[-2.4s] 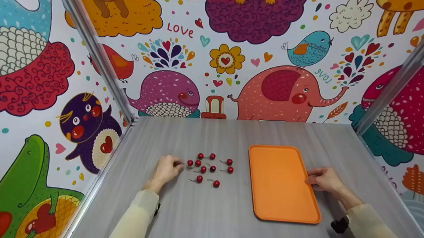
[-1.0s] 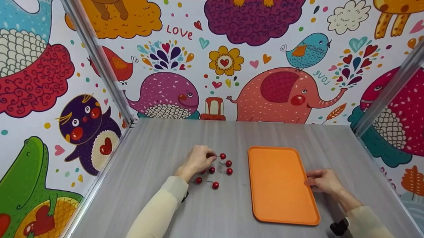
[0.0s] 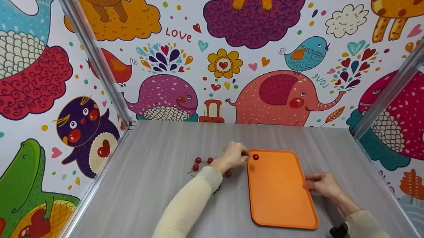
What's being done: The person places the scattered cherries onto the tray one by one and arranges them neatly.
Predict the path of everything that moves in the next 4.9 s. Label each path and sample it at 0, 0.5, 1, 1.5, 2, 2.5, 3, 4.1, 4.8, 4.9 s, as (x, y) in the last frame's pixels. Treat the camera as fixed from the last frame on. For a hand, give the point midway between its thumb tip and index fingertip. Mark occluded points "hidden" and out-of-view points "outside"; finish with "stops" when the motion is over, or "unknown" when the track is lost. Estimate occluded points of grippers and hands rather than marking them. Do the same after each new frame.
red cherry: (256, 157) (269, 163) (283, 169) (286, 169) stops
left hand: (249, 160) (263, 166) (275, 172) (279, 172) (282, 172) (282, 172) (282, 173) (264, 169) (238, 168) (235, 168)

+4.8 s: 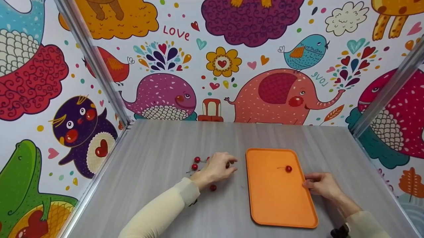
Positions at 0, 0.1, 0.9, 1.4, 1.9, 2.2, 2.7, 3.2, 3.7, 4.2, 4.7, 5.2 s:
red cherry: (200, 173) (200, 173) (200, 173) (200, 173) (200, 173) (200, 173) (203, 170) (217, 168) (225, 166) (237, 168) (253, 170) (268, 172)
left hand: (238, 167) (235, 167) (201, 167) (192, 177) (197, 178) (197, 178) (200, 174) (213, 173) (221, 170) (233, 171) (248, 173) (263, 174)

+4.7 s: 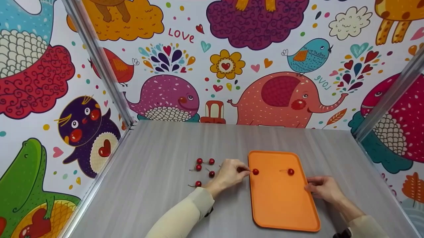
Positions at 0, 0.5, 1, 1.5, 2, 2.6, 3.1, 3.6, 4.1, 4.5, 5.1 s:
red cherry: (255, 172) (270, 175) (283, 178) (292, 181) stops
left hand: (250, 175) (265, 177) (278, 179) (287, 184) (286, 186) (288, 187) (286, 187) (275, 188) (255, 179) (236, 176) (209, 175)

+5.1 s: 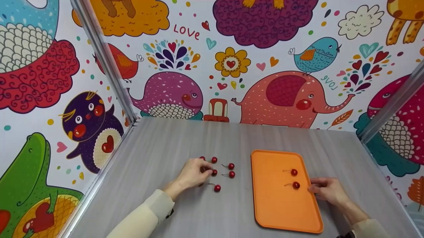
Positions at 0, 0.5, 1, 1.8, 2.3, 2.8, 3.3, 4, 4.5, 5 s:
red cherry: (200, 182) (200, 182) (201, 182) (196, 184) (202, 178) (214, 169) (230, 159) (258, 151) (275, 152) (286, 158)
left hand: (212, 174) (196, 186) (197, 186) (192, 186) (197, 180) (208, 170) (225, 162) (253, 153) (270, 155) (281, 160)

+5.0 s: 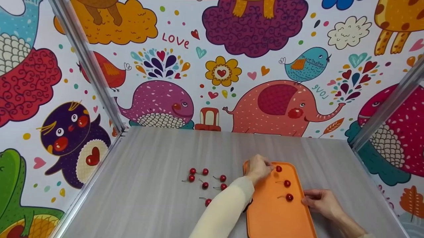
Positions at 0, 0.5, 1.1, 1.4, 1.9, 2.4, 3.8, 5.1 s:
left hand: (273, 171) (275, 173) (278, 175) (279, 175) (277, 173) (272, 166) (203, 163) (185, 184)

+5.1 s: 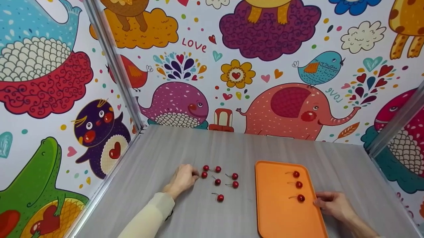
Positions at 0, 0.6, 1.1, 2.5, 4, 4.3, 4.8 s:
red cherry: (204, 175) (205, 173) (215, 174) (257, 186) (296, 204) (298, 207) (302, 214)
left hand: (198, 180) (199, 180) (209, 180) (249, 190) (287, 206) (289, 209) (292, 215)

